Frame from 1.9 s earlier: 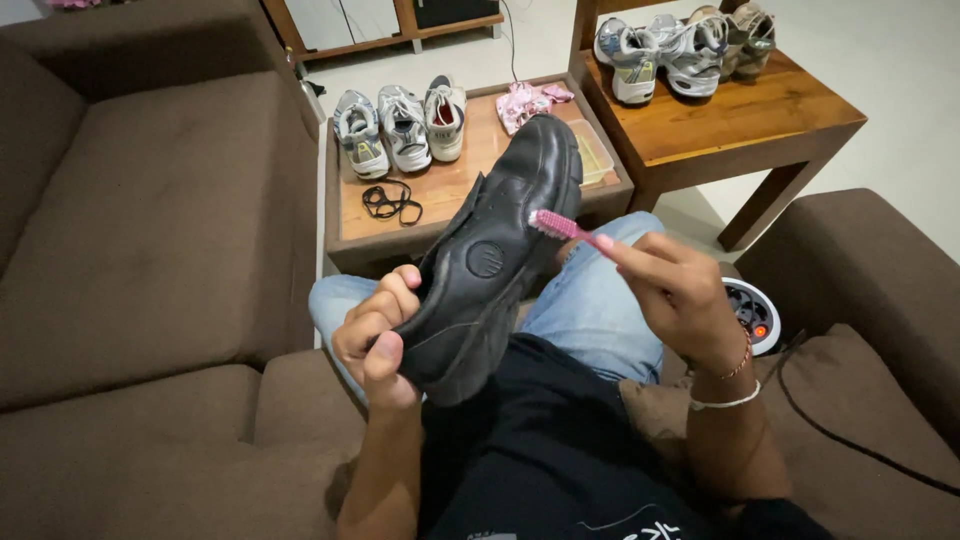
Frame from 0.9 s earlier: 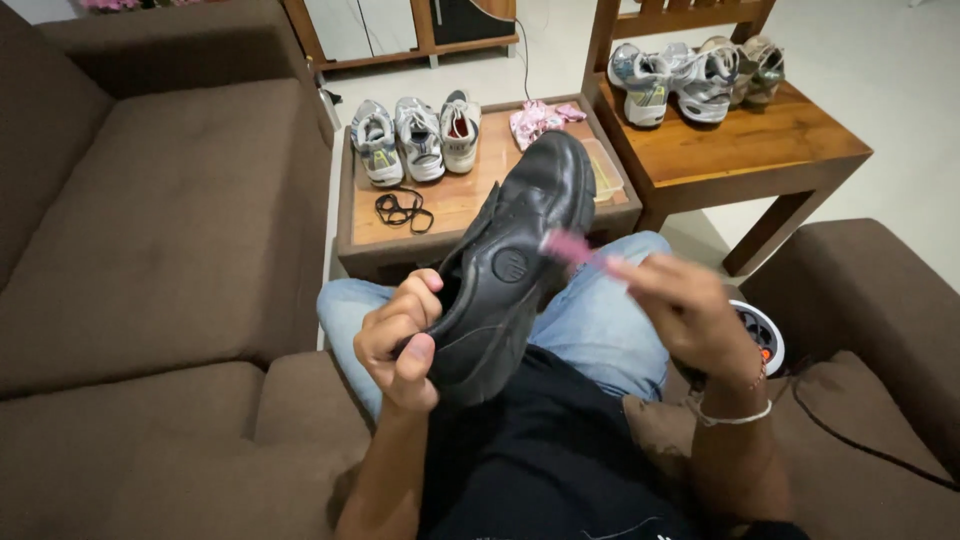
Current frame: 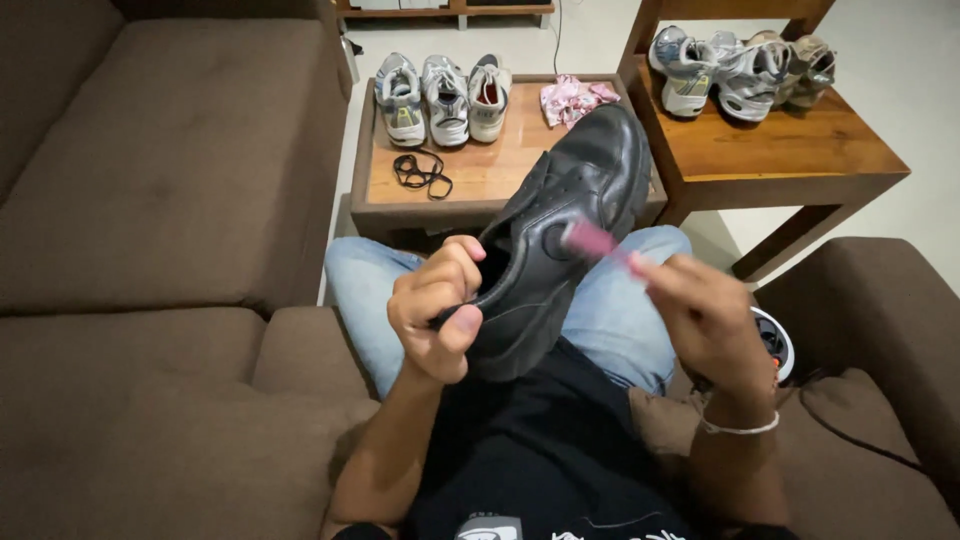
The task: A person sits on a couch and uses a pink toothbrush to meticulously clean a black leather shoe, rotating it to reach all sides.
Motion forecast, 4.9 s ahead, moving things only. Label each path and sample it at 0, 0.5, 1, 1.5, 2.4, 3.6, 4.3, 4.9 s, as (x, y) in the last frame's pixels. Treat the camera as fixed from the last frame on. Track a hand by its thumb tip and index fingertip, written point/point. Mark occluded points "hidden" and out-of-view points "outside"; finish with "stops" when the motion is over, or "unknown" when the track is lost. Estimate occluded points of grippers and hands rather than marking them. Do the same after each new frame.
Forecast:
pink toothbrush: (617, 253) (607, 272) (581, 322) (660, 213) (596, 266) (588, 291) (611, 238) (585, 288)
right hand: (652, 294)/(622, 275) (652, 300)/(621, 283) (635, 315)/(601, 311) (681, 262)/(662, 232) (637, 292)/(605, 276) (639, 296)/(605, 281) (644, 276)/(617, 250) (640, 295)/(605, 282)

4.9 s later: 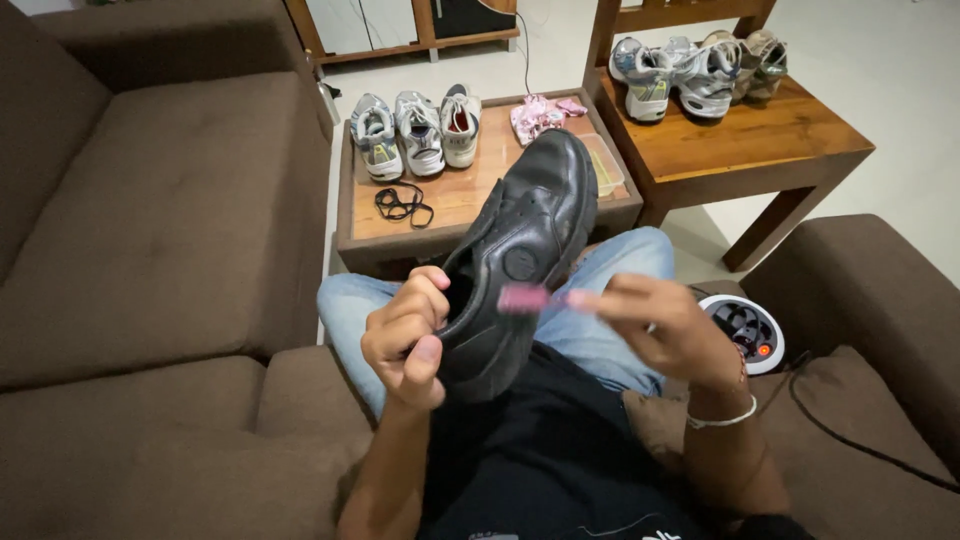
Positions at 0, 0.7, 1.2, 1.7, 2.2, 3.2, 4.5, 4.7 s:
black leather shoe: (516, 258) (519, 263) (504, 247) (503, 236) (514, 250) (511, 258) stops
pink toothbrush: (555, 300) (596, 251) (573, 243) (557, 275) (576, 246) (599, 221) (545, 314) (553, 301)
left hand: (434, 337)/(431, 359) (431, 340)/(430, 364) (434, 304)/(426, 334) (429, 303)/(429, 333) (439, 329)/(436, 354) (428, 346)/(427, 364) (416, 341)/(443, 361) (421, 340)/(445, 361)
right hand: (608, 301)/(571, 293) (629, 275)/(599, 255) (602, 267)/(582, 238) (604, 281)/(575, 273) (613, 275)/(581, 262) (629, 260)/(603, 236) (593, 313)/(555, 309) (598, 310)/(564, 308)

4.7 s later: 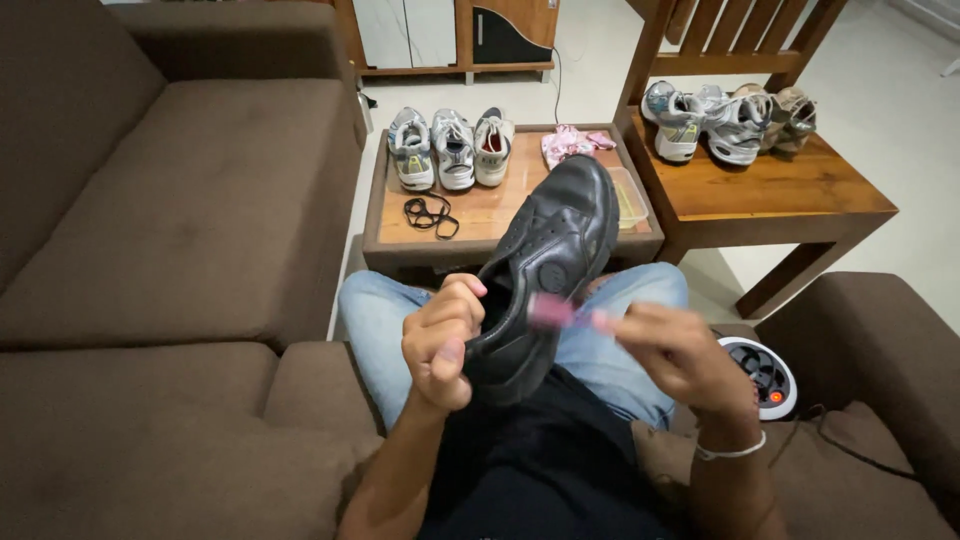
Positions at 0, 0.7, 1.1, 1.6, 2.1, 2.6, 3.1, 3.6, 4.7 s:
pink toothbrush: (581, 316) (608, 306) (603, 285) (608, 277) (603, 255) (560, 337) (582, 277) (573, 329) (641, 256)
right hand: (624, 330)/(591, 324) (648, 310)/(620, 294) (639, 308)/(611, 291) (640, 299)/(614, 272) (622, 302)/(598, 275) (609, 335)/(572, 319) (617, 314)/(584, 290) (621, 332)/(585, 315) (662, 291)/(641, 260)

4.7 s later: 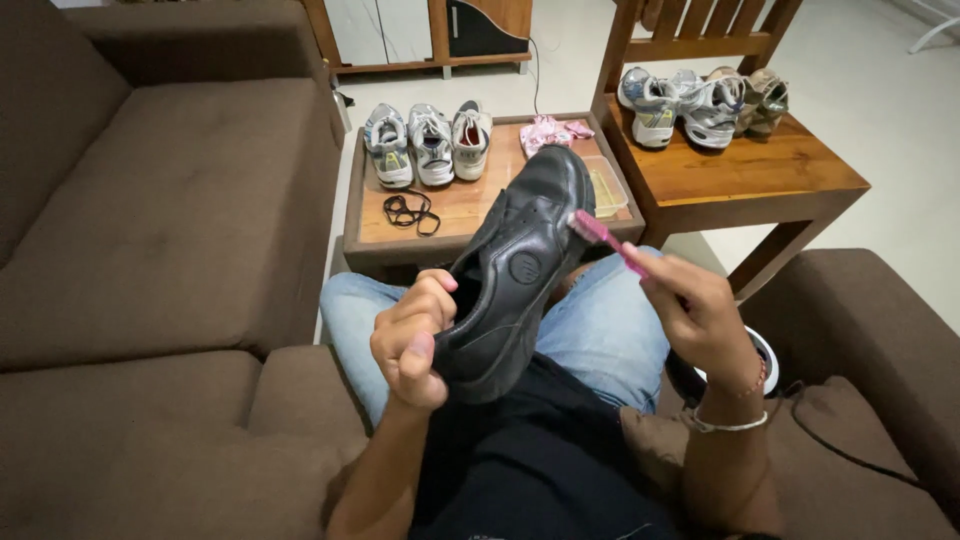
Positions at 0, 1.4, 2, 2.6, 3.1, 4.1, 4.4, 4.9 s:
pink toothbrush: (615, 245) (588, 257) (576, 288) (603, 252) (561, 294) (562, 272) (591, 256) (583, 289)
left hand: (424, 334)/(442, 360) (425, 340)/(443, 363) (423, 335)/(441, 360) (423, 336)/(441, 361) (419, 337)/(436, 361) (425, 339)/(445, 359) (427, 344)/(445, 364) (416, 354)/(433, 370)
right hand: (637, 279)/(615, 249) (621, 291)/(590, 265) (615, 303)/(584, 286) (633, 281)/(609, 251) (605, 307)/(574, 291) (592, 306)/(563, 287) (610, 290)/(584, 270) (622, 291)/(595, 275)

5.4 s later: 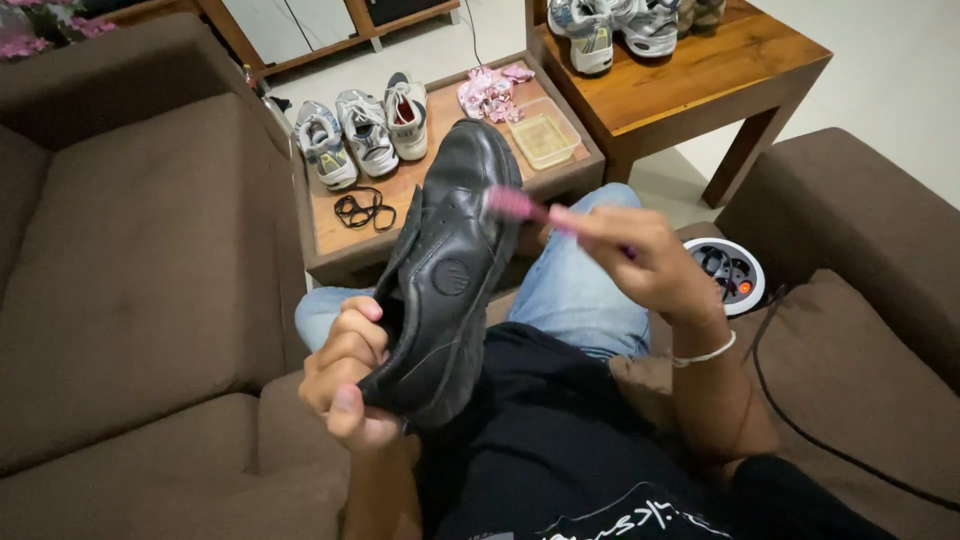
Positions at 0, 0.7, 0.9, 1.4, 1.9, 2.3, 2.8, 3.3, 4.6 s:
pink toothbrush: (542, 214) (529, 260) (516, 290) (508, 256) (515, 344) (515, 259) (510, 313) (514, 355) (509, 296)
left hand: (348, 387)/(372, 397) (361, 382)/(391, 386) (366, 384)/(397, 387) (365, 380)/(400, 385) (371, 370)/(402, 380) stops
right hand: (581, 243)/(554, 219) (573, 262)/(537, 252) (565, 275)/(533, 276) (549, 285)/(512, 280) (560, 313)/(526, 327) (563, 288)/(525, 286) (562, 308)/(522, 314) (564, 319)/(527, 327) (556, 294)/(515, 296)

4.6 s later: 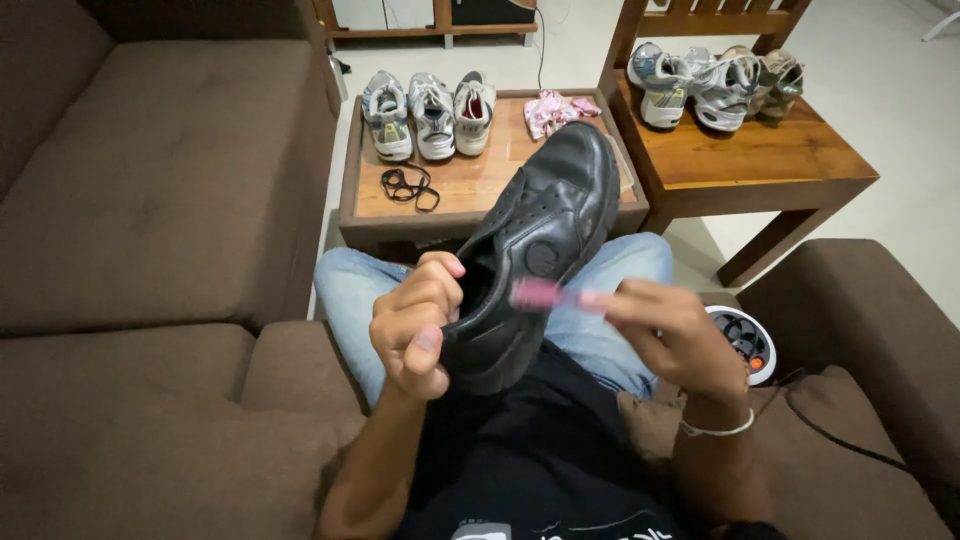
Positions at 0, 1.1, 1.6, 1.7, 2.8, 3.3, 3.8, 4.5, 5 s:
black leather shoe: (534, 249) (527, 248) (531, 251) (531, 252) (529, 242) (526, 235) (533, 233) (551, 238) (513, 252)
pink toothbrush: (567, 297) (597, 266) (623, 227) (626, 219) (620, 218) (585, 263) (607, 240) (600, 264) (619, 229)
left hand: (433, 328)/(445, 350) (433, 330)/(440, 352) (429, 329)/(438, 351) (429, 331)/(439, 352) (458, 336)/(452, 352) (483, 339)/(465, 351) (503, 351)/(478, 357) (509, 369)/(477, 372) (390, 332)/(402, 350)
right hand: (611, 308)/(576, 298) (632, 275)/(605, 255) (644, 269)/(622, 240) (647, 256)/(630, 220) (646, 261)/(620, 243) (623, 281)/(594, 262) (634, 261)/(607, 232) (641, 276)/(618, 251) (645, 270)/(640, 235)

